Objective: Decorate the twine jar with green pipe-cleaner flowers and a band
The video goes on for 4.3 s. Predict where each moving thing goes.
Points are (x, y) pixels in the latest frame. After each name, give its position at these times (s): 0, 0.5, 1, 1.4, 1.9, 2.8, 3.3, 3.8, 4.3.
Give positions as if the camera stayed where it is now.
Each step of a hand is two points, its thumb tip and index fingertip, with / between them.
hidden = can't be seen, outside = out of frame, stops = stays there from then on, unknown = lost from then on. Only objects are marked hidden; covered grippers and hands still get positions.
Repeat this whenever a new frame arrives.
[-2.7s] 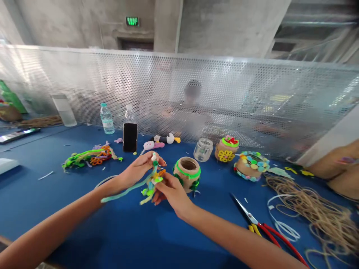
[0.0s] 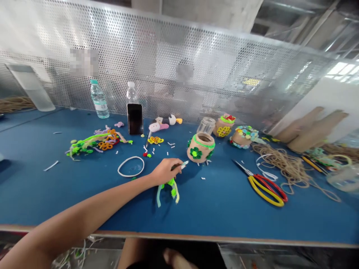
small bunch of yellow, orange and green pipe cleaners: (171, 187) (171, 187) (171, 187) (171, 187) (172, 186) (153, 173) (165, 181) (161, 173) (125, 135)
long pale blue pipe cleaner: hidden hidden hidden (191, 168) (205, 175) (177, 161) stops
short pale blue-green pipe cleaner: (159, 194) (159, 194) (159, 194) (159, 194) hidden hidden hidden (174, 170) (170, 171)
left hand: (183, 167)/(183, 171) (184, 168)/(184, 171) (189, 165)/(190, 169) (186, 169)/(186, 175) (172, 190)/(178, 178) (160, 162)/(159, 171) (170, 171)/(169, 172) (163, 156)/(163, 166) (125, 127)/(123, 134)

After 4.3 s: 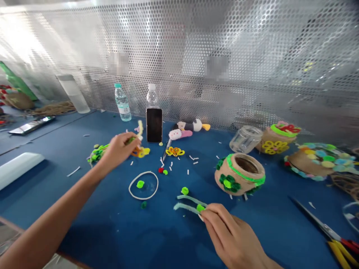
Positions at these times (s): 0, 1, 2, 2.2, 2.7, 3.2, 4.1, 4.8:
long pale blue pipe cleaner: (196, 201) (200, 203) (207, 217) (207, 209) (226, 211) (234, 208) (200, 174) (120, 127)
short pale blue-green pipe cleaner: (188, 208) (197, 219) (118, 179) (117, 180) (112, 185) stops
bright green pipe-cleaner leaf: (185, 191) (185, 191) (183, 210) (184, 205) (180, 209) (183, 215) stops
bright green pipe-cleaner leaf: (140, 184) (140, 184) (140, 184) (139, 184) (165, 208) (175, 216) stops
bright green pipe-cleaner leaf: hidden hidden hidden hidden hidden hidden (170, 182) (174, 194)
left hand: (137, 140)/(135, 147) (181, 217)/(178, 214) (116, 179)/(123, 176) (134, 184)/(140, 180) (161, 209)/(173, 205) (166, 175)/(168, 177) (161, 174)/(169, 173) (132, 146)/(137, 142)
right hand: (211, 220)/(200, 218) (205, 228)/(199, 221) (209, 213)/(207, 220) (206, 208)/(208, 214) (218, 205)/(215, 206) (225, 203)/(223, 206) (194, 170)/(194, 169) (132, 136)/(128, 132)

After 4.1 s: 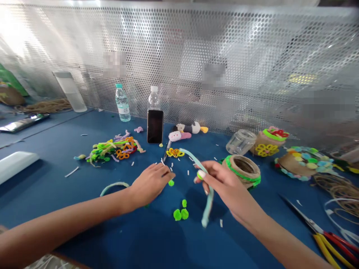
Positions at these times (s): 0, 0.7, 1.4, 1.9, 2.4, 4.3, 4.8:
long pale blue pipe cleaner: (205, 173) (123, 127) hidden hidden hidden hidden hidden
large tangle of multicoloured pipe cleaners: (111, 149) (104, 149) (100, 147) (101, 143) hidden (94, 141) (100, 142)
orange pipe-cleaner flower with green stem: hidden hidden hidden hidden hidden (71, 130) (85, 125)
red pipe-cleaner loop: hidden hidden hidden hidden hidden (58, 133) (89, 134)
bright green pipe-cleaner leaf: (171, 182) (174, 194) stops
left hand: (164, 174)/(171, 174) (133, 147)/(138, 143) (114, 129)/(118, 128) (106, 125)/(112, 129) unknown
right hand: (199, 170)/(197, 169) (134, 136)/(131, 132) (134, 145)/(135, 141) (133, 148)/(132, 145) (137, 153)/(138, 151) (124, 131)/(126, 131) (125, 126)/(119, 127)

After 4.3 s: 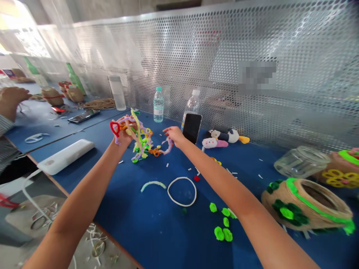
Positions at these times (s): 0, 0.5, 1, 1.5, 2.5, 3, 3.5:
large tangle of multicoloured pipe cleaners: (138, 137) (148, 139) (152, 140) (153, 141) (163, 143) (165, 135) (162, 133)
orange pipe-cleaner flower with green stem: (123, 126) (134, 122) (133, 127) (133, 128) (146, 127) (145, 121) (156, 104)
red pipe-cleaner loop: (115, 128) (137, 131) (141, 140) (154, 139) (156, 136) (157, 129) (167, 114)
bent lilac pipe cleaner: (168, 146) (168, 147) (181, 159) stops
peach pipe cleaner: (125, 118) (124, 117) (126, 118) (137, 124) (128, 121) (124, 120) (130, 121)
left hand: (129, 110)/(137, 115) (136, 114)/(139, 118) stops
right hand: (161, 131)/(162, 131) (165, 126)/(160, 127) (152, 144)/(152, 142) (151, 141)/(150, 141) (157, 136)/(160, 139) (160, 132)/(161, 132) (159, 117)/(163, 123)

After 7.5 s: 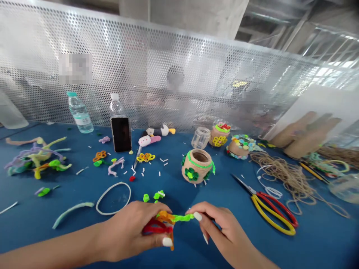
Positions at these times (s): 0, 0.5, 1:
orange pipe-cleaner flower with green stem: (170, 220) (168, 227) (181, 204)
red pipe-cleaner loop: (156, 227) (145, 224) (41, 164)
left hand: (169, 237)/(168, 222) (158, 227)/(150, 242) (54, 167)/(53, 159)
right hand: (195, 212)/(188, 220) (197, 216)/(194, 226) unknown

